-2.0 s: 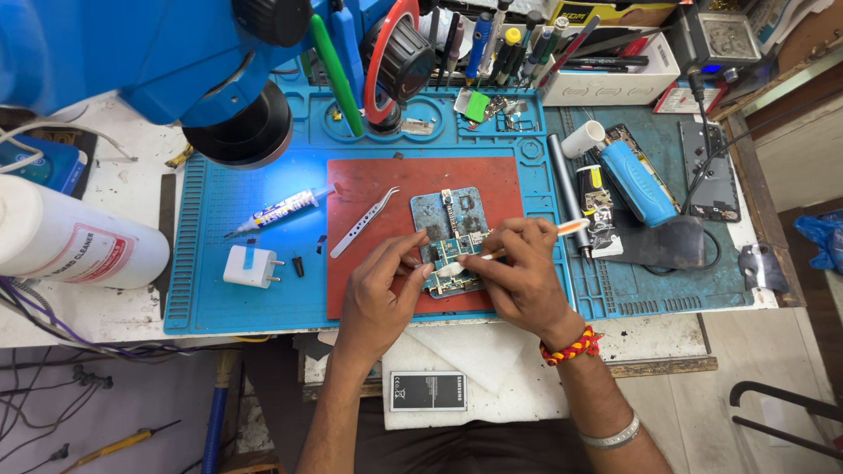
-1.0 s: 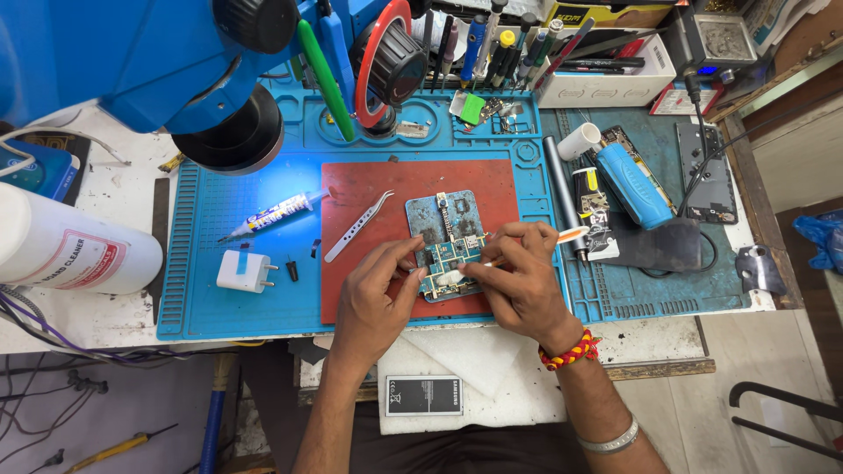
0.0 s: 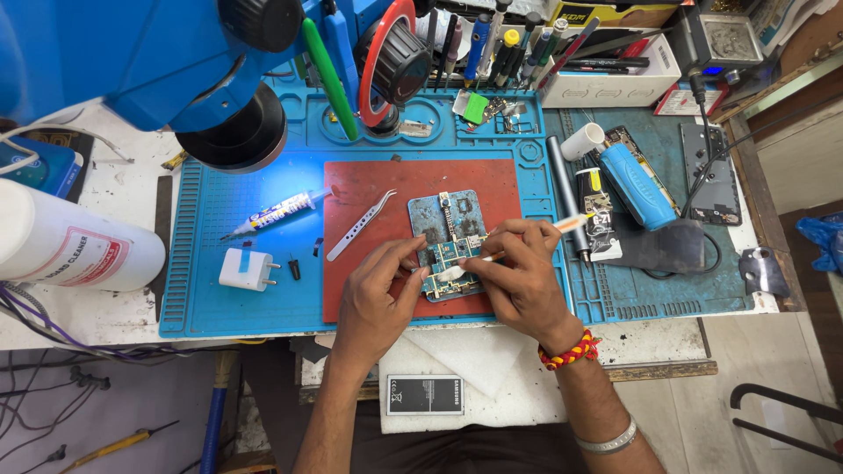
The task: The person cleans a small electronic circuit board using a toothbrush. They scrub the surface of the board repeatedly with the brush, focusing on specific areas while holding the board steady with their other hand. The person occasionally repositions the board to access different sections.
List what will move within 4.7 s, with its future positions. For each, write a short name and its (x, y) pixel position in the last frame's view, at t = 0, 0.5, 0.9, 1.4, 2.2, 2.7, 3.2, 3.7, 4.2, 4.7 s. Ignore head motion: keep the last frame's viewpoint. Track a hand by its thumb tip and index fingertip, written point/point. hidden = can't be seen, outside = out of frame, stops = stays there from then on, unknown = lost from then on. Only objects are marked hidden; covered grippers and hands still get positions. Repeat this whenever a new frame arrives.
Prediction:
black Samsung phone battery: (425, 395) (425, 395) (425, 395) (425, 395) (425, 395) (425, 395) (420, 393) (418, 348) (434, 347) (434, 347)
white foam sheet: (481, 382) (481, 382) (481, 382) (481, 382) (481, 382) (481, 382) (483, 379) (484, 353) hidden hidden
left hand: (426, 271)/(423, 238) (425, 272)/(422, 238) (424, 272)/(421, 238) (422, 272)/(419, 238) (423, 271)/(420, 239) (399, 268)/(394, 245) (481, 427)/(497, 399) (469, 381)/(487, 357) (442, 321)/(421, 279) (442, 299)/(419, 256)

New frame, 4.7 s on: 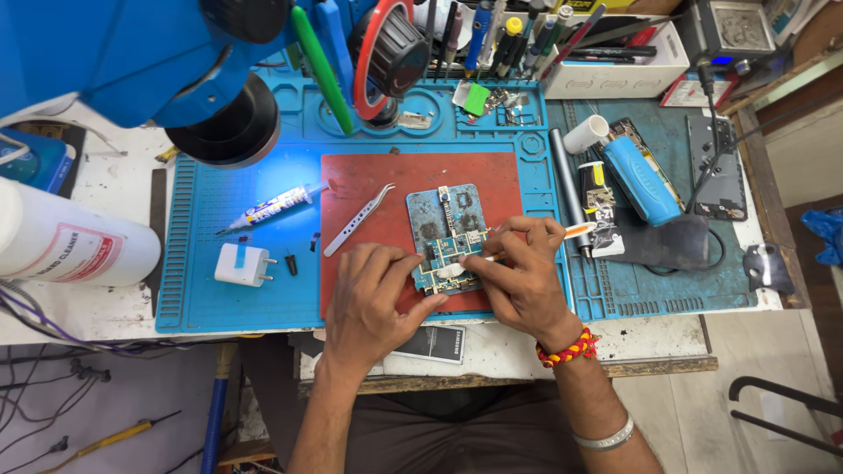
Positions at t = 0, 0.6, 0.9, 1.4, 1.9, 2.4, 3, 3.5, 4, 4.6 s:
left hand: (442, 300)/(418, 257) (439, 308)/(415, 267) (443, 307)/(422, 267) (441, 309)/(423, 271) (447, 310)/(431, 271) (441, 298)/(424, 261) stops
right hand: (476, 270)/(461, 261) (472, 282)/(456, 272) stops

